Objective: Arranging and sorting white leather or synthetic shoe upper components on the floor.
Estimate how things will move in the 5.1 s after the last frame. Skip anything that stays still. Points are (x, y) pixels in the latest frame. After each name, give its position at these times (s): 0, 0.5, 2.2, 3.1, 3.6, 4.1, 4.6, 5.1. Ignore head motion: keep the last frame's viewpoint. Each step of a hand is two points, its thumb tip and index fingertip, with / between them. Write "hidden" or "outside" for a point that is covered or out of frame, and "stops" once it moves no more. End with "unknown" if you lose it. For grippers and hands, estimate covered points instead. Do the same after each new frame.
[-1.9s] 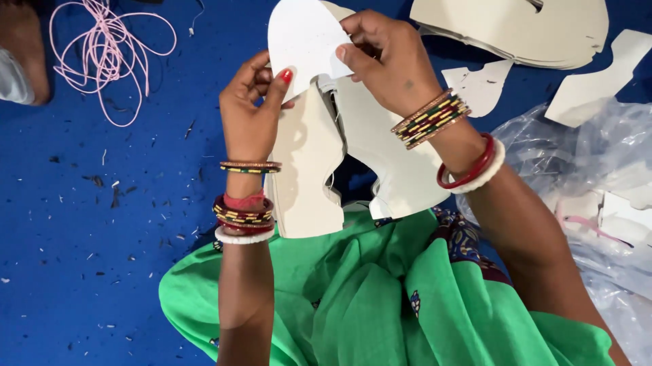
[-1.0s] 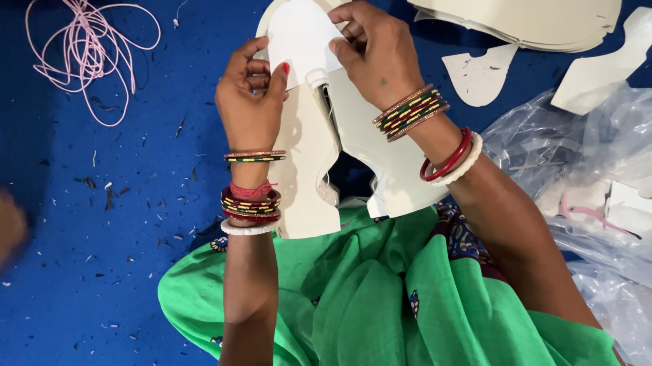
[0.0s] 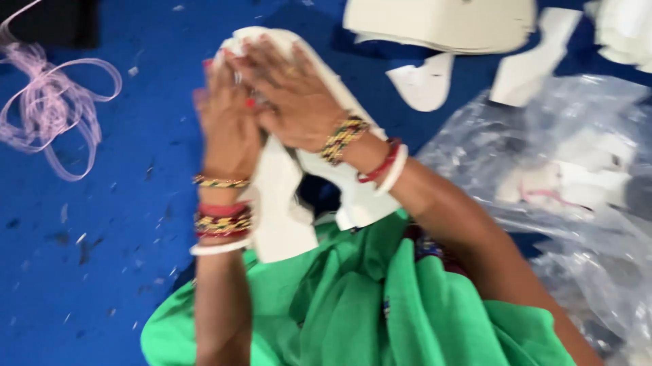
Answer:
white toe cap piece: (248, 83) (280, 80) hidden hidden hidden hidden hidden hidden
white toe cap piece: (423, 83) (423, 83) (423, 83) (400, 58) outside (216, 50) (227, 59) (229, 64)
cream shoe upper cutout: (448, 20) (481, 5) (251, 105) (283, 94) (280, 115) stops
left hand: (251, 108)/(243, 64) (174, 139)/(152, 79) unknown
right hand: (266, 107)/(236, 54) (458, 54)/(469, 41) (298, 94)/(289, 59) (400, 61)/(415, 45) (437, 18)/(433, 5) (261, 64)/(253, 21) (263, 59)/(252, 31) (266, 63)/(255, 35)

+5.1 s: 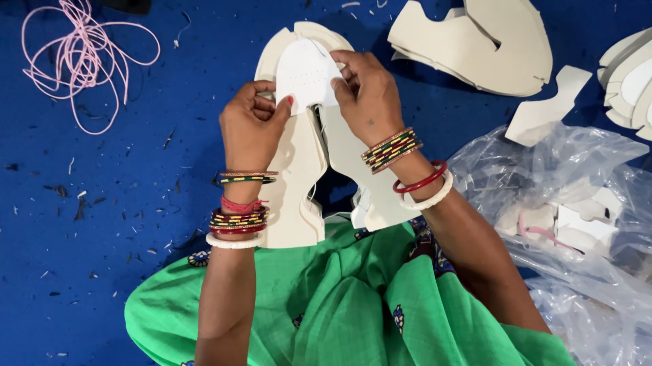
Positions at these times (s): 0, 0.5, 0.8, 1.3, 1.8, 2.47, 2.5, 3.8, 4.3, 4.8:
white toe cap piece: (307, 75) (307, 77) (308, 81) (319, 82) (317, 80) (322, 79) (322, 81) (329, 100) stops
cream shoe upper cutout: (479, 49) (479, 49) (479, 49) (479, 49) (479, 49) (479, 49) (479, 49) (478, 67) (482, 58) hidden
left hand: (290, 99)/(278, 88) (289, 102)/(269, 77) (289, 104)/(283, 67) (294, 103)/(301, 63) (291, 103)/(299, 63) (296, 102)/(299, 63) (296, 102)/(300, 63) (211, 95)/(250, 35) (233, 120)/(253, 80) (326, 179)/(239, 121)
right hand: (335, 83)/(335, 55) (335, 85)/(333, 58) (335, 86)/(332, 49) (310, 50)/(312, 36) (320, 15)/(331, 15) (349, 6)/(351, 2) (371, 10)/(372, 3) (468, 111)/(498, 81) (556, 37)/(564, 34) unknown

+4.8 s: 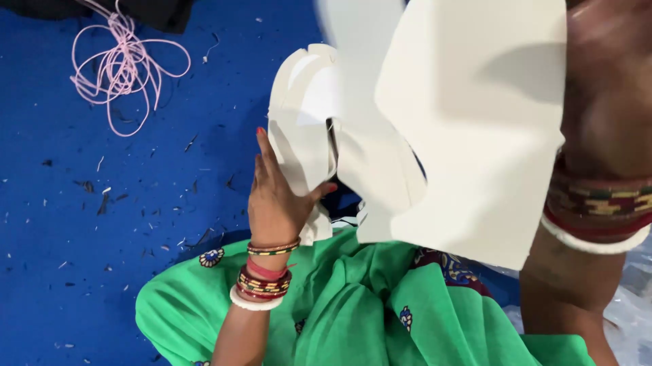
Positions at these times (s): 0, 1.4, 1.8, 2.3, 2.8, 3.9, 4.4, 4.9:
white toe cap piece: hidden hidden (628, 241) outside (442, 213) (345, 211) (346, 167) (324, 84)
white toe cap piece: hidden hidden hidden hidden (517, 202) (513, 172) hidden hidden
left hand: (334, 190)/(254, 134) (324, 189)/(272, 140) (302, 168)/(264, 143) (348, 188)/(349, 153) (425, 214)/(425, 191) (328, 220)/(330, 182) (324, 185)/(318, 137) (300, 113)/(296, 111)

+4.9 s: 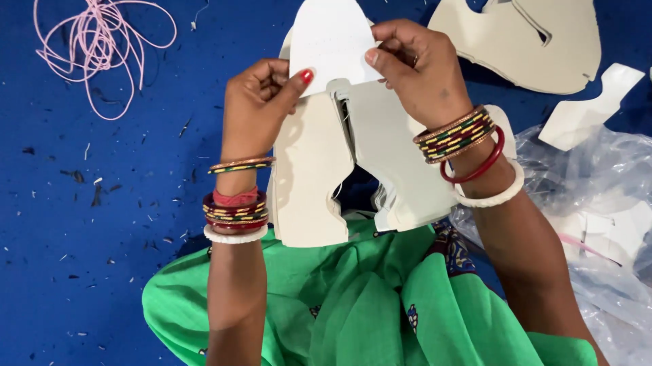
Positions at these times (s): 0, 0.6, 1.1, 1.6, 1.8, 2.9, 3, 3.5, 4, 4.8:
white toe cap piece: (332, 45) (331, 72) (332, 53) (331, 60) (331, 62) (331, 62) (331, 62) (330, 62) (365, 63) hidden
cream shoe upper cutout: (522, 43) (522, 43) (522, 43) (522, 43) (522, 43) (522, 43) (522, 43) (522, 43) (523, 47) (511, 116)
left hand: (305, 79)/(300, 76) (194, 136)/(139, 98) (296, 92)/(294, 70) (305, 85)/(297, 71) (306, 86)/(296, 66) (308, 86)/(296, 60) (308, 87)/(298, 60) (328, 82)/(318, 27) (383, 119)/(364, 59) (339, 77)/(349, 15)
right hand: (370, 54)/(369, 39) (385, 68)/(382, 55) (377, 57)/(375, 46) (366, 62)/(365, 43) (366, 64)/(366, 45) (360, 69)/(363, 46) (360, 70)/(363, 46) (327, 79)/(340, 24) (483, 85)/(505, 52) (622, 12)/(582, 18)

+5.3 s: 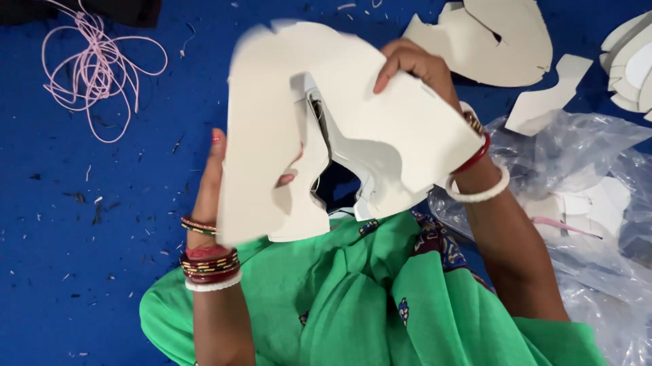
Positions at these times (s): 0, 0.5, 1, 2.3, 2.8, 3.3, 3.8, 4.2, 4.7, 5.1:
white toe cap piece: (449, 119) (449, 119) (457, 114) (274, 47) (278, 51) (283, 55) (282, 58) (275, 63) (291, 61) (291, 61)
cream shoe upper cutout: (341, 107) (336, 111) (331, 124) stops
left hand: (203, 134)/(277, 127) (264, 159)/(254, 126) (255, 155)/(234, 129) (255, 83)/(245, 71) (262, 82)/(244, 63) (264, 84)/(251, 53) (265, 89)/(256, 61) (274, 88)/(259, 56) (249, 78)/(251, 25) (225, 104)/(229, 64)
right hand: (396, 116)/(382, 92) (455, 104)/(449, 83) (470, 115)/(494, 100) (308, 50)/(311, 36) (309, 52)/(313, 36) (310, 57)/(314, 40) (309, 63)/(306, 27) (285, 83)/(275, 35) (422, 30)/(409, 36) (494, 50)/(492, 63)

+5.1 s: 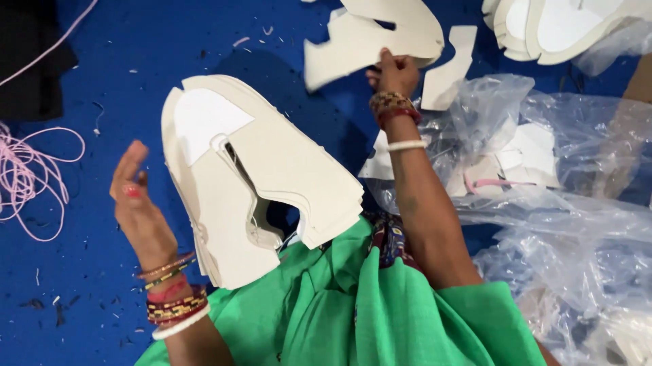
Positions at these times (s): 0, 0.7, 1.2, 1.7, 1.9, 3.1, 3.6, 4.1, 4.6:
white toe cap piece: (379, 159) (379, 159) (379, 159) (379, 141) (366, 159) (159, 129) (166, 132) (172, 133) (172, 128)
cream shoe upper cutout: (375, 36) (154, 193) (218, 173) (203, 192) stops
left hand: (125, 193)/(124, 151) (132, 223)/(118, 199) (183, 197)/(156, 176) (179, 200)/(138, 174) (170, 192)/(133, 168) (167, 148)/(143, 139) (176, 148)/(151, 143) (181, 150)/(157, 147) (183, 148)/(158, 145)
right hand: (384, 47)/(388, 58) (244, 93)/(244, 90) (360, 136)/(356, 116) (398, 132)/(390, 119) (403, 106)/(386, 80) (208, 114)/(205, 97) (209, 114)/(207, 100) (211, 116)/(210, 102) (218, 118)/(215, 91)

